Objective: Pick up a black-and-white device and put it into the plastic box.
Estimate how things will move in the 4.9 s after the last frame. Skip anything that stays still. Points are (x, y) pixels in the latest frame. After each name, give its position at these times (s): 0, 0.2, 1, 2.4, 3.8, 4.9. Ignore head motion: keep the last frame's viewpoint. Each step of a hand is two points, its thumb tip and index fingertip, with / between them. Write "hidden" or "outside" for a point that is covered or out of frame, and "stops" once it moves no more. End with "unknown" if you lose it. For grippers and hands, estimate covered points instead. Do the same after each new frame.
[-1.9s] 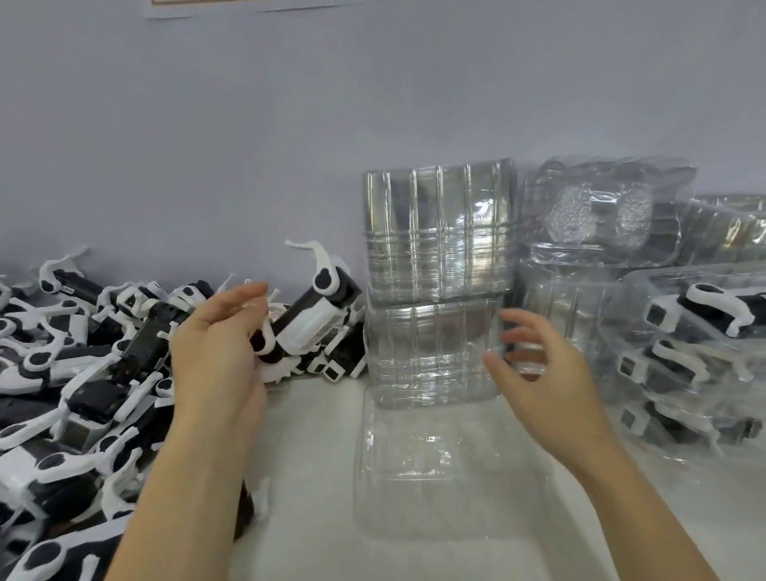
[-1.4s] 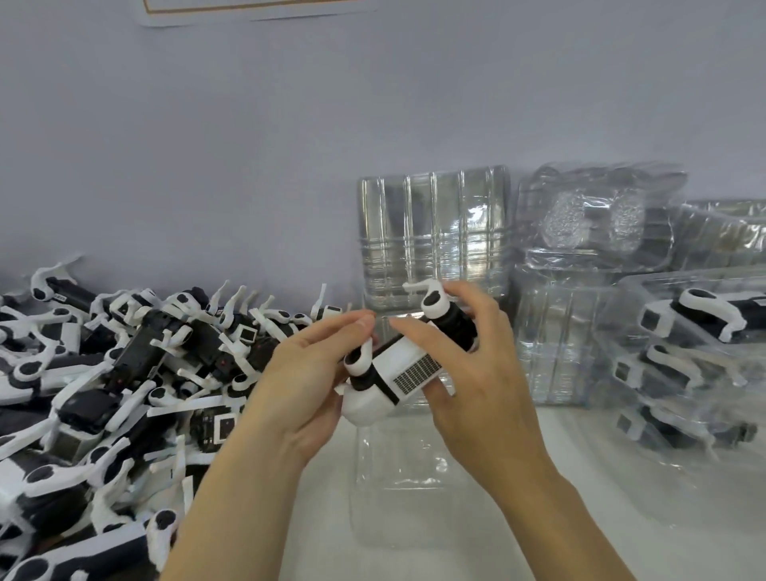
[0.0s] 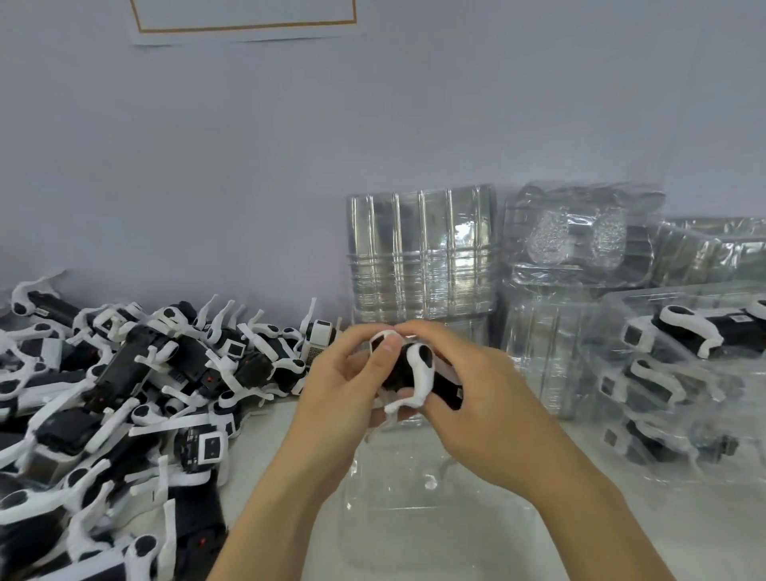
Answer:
black-and-white robot dog toy: (415, 371) (426, 371) (403, 415) (403, 438) (405, 445) (401, 449)
clear plastic tray: (429, 494) (429, 494) (428, 487) (428, 477) stops
left hand: (396, 336)/(412, 339) (399, 344)/(414, 337) (377, 423)/(390, 425) (370, 412)/(379, 417) (373, 437)/(377, 413) (363, 446)/(377, 411)
right hand: (408, 385)/(389, 334) (436, 375)/(407, 333) (408, 418)/(374, 389) (397, 447)/(371, 417) (410, 449)/(383, 450) (372, 461)/(371, 420)

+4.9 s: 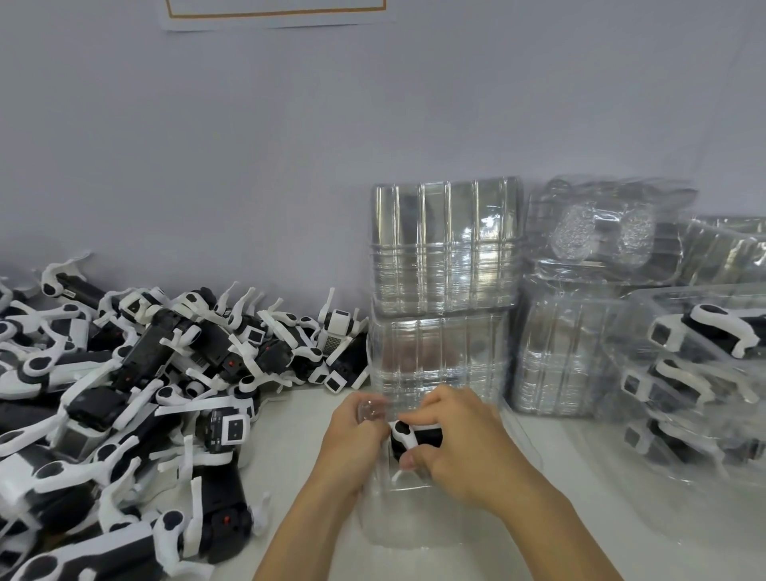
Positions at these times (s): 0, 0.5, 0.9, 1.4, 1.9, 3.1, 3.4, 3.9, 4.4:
black-and-white robot dog toy: (420, 438) (428, 436) (428, 436) (434, 435) (434, 441) (391, 452) (391, 453) (407, 445) (410, 441)
clear plastic tray: (445, 467) (430, 459) (427, 463) (419, 461) (415, 466) (405, 474) (406, 474) (409, 469) (409, 463)
left hand: (381, 435)/(395, 401) (370, 428)/(386, 397) (387, 396)/(396, 372) (451, 421)/(454, 397) (438, 423)/(456, 408) (350, 383)/(371, 391) (353, 389)/(373, 393) (377, 410)/(379, 397) (399, 408)/(397, 388)
right hand: (391, 449)/(390, 409) (451, 413)/(436, 383) (470, 418)/(468, 414) (451, 428)/(451, 403) (445, 430)/(447, 407) (373, 438)/(348, 427) (380, 438)/(346, 424) (438, 407)/(433, 389) (437, 402)/(446, 378)

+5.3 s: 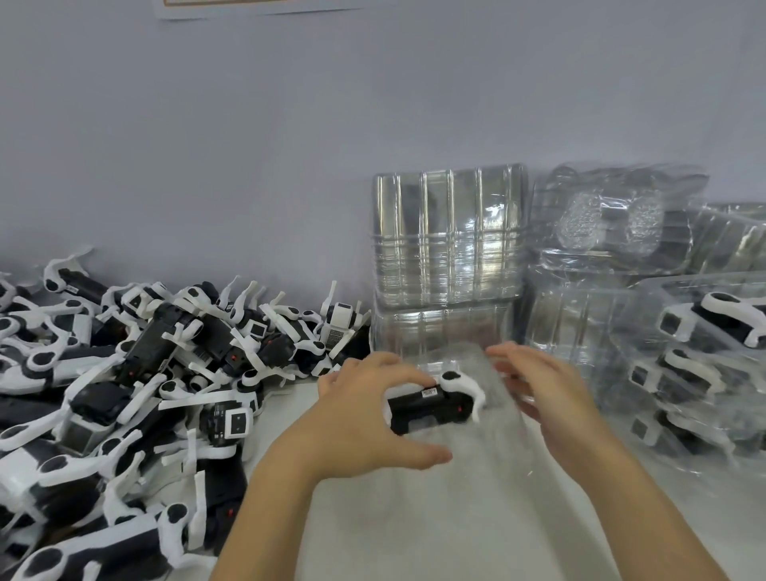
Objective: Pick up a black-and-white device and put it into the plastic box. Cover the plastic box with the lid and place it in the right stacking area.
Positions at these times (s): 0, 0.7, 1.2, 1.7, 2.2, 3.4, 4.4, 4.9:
black-and-white robot dog toy: (431, 406) (363, 317) (365, 319) (377, 322) (404, 340) (415, 341) (434, 387) (439, 392)
clear plastic tray: (433, 422) (341, 324) (345, 327) (354, 330) (389, 351) (415, 351) (439, 403) (444, 408)
left hand: (453, 461)/(445, 382) (302, 315)/(350, 312) (304, 319)/(355, 313) (322, 316)/(372, 322) (361, 322)/(393, 322) (401, 330)/(420, 319) (465, 414)/(431, 342) (402, 386)/(379, 376)
right hand: (503, 346)/(485, 350) (389, 364)/(386, 334) (390, 367)/(385, 336) (400, 374)/(395, 349) (443, 327)/(435, 307) (465, 324)/(455, 311) (463, 373)/(496, 332) (471, 377)/(496, 339)

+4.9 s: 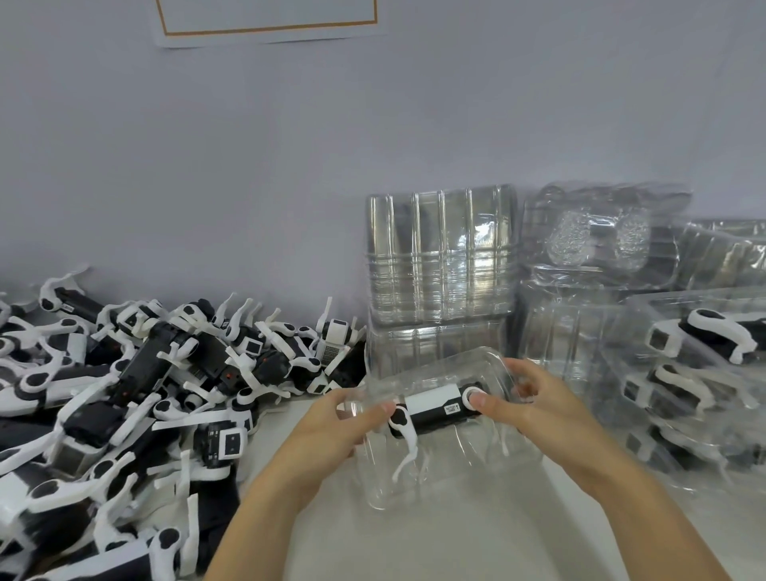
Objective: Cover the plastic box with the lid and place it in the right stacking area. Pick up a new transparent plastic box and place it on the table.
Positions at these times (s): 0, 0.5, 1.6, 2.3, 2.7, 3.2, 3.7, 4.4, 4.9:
black-and-white robot dog toy: (433, 410) (445, 415) (495, 452) (531, 445) (534, 445) (549, 447) (570, 452) stops
clear plastic tray: (438, 426) (449, 439) (497, 476) (533, 471) (536, 472) (549, 474) (536, 475) stops
stack of clear trays packed with toys: (694, 388) (694, 388) (694, 388) (718, 395) (732, 393) outside outside outside outside
left hand: (396, 405)/(373, 394) (382, 392)/(381, 399) (434, 437)/(412, 431) (476, 440)/(450, 434) (479, 442)/(452, 430) (495, 443)/(461, 425) (653, 453)/(599, 359) (712, 515)/(633, 418) outside/(725, 427)
right hand: (465, 394)/(490, 355) (488, 378)/(497, 383) (518, 415)/(530, 375) (608, 425)/(597, 372) (618, 420)/(606, 386) (648, 425)/(623, 388) outside/(726, 257) outside outside

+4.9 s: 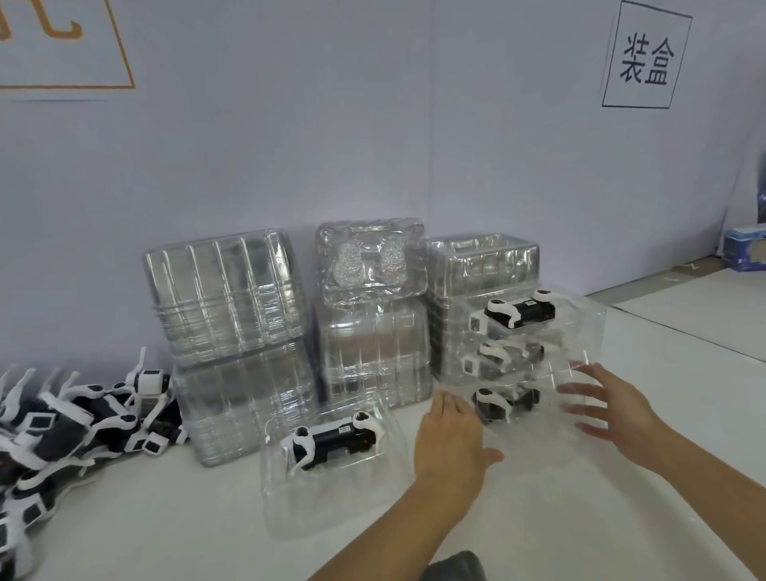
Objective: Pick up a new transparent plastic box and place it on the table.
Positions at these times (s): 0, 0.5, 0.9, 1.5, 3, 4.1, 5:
stack of clear trays packed with toys: (521, 359) (544, 353) (540, 354) (539, 355) (545, 359) (548, 357) (550, 354)
left hand: (498, 448)/(454, 388) (531, 431)/(482, 375) (530, 410)/(492, 390) (538, 422)/(493, 309) (527, 423)/(503, 355) (537, 360)/(488, 311) (552, 323)/(491, 292)
right hand: (591, 364)/(566, 370) (612, 360)/(593, 358) (618, 371)/(594, 363) (604, 388)/(600, 346) (585, 362)/(594, 347) (617, 313)/(608, 313) (611, 306)/(593, 305)

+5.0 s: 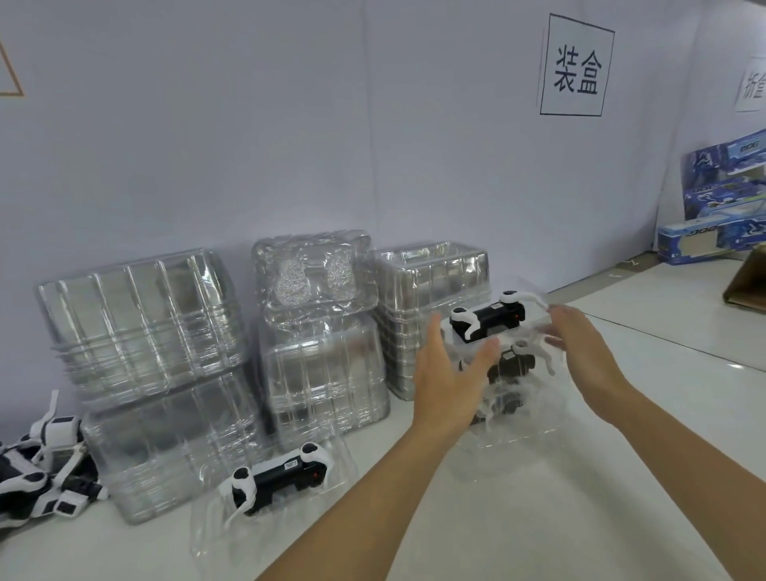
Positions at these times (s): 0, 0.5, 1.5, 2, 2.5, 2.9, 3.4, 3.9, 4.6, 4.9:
black-and-white robot dog toy: (279, 479) (279, 479) (279, 479) (323, 460) (387, 431) (382, 433) (345, 440) (345, 440) hidden hidden
clear plastic tray: (275, 501) (275, 501) (275, 501) (317, 488) (382, 458) (370, 460) (235, 484) stops
stack of clear trays packed with toys: (500, 365) (499, 364) (499, 371) (498, 370) (508, 368) (512, 367) (451, 366) stops
left hand: (499, 334)/(440, 303) (480, 324)/(439, 300) (372, 383)/(350, 378) (279, 460)/(255, 475) (348, 426)/(325, 434) (326, 429)/(312, 434) (145, 322)/(126, 294) (165, 280)/(155, 266) (155, 261)/(157, 261) (148, 259)/(153, 258)
right hand: (557, 311)/(541, 310) (564, 306)/(543, 307) (561, 322)/(549, 325) (556, 311)/(546, 314) (565, 303)/(555, 310) (567, 303)/(576, 296) (318, 291)/(309, 265) (190, 311)/(212, 312) (206, 319)/(216, 319) (204, 317)/(215, 321)

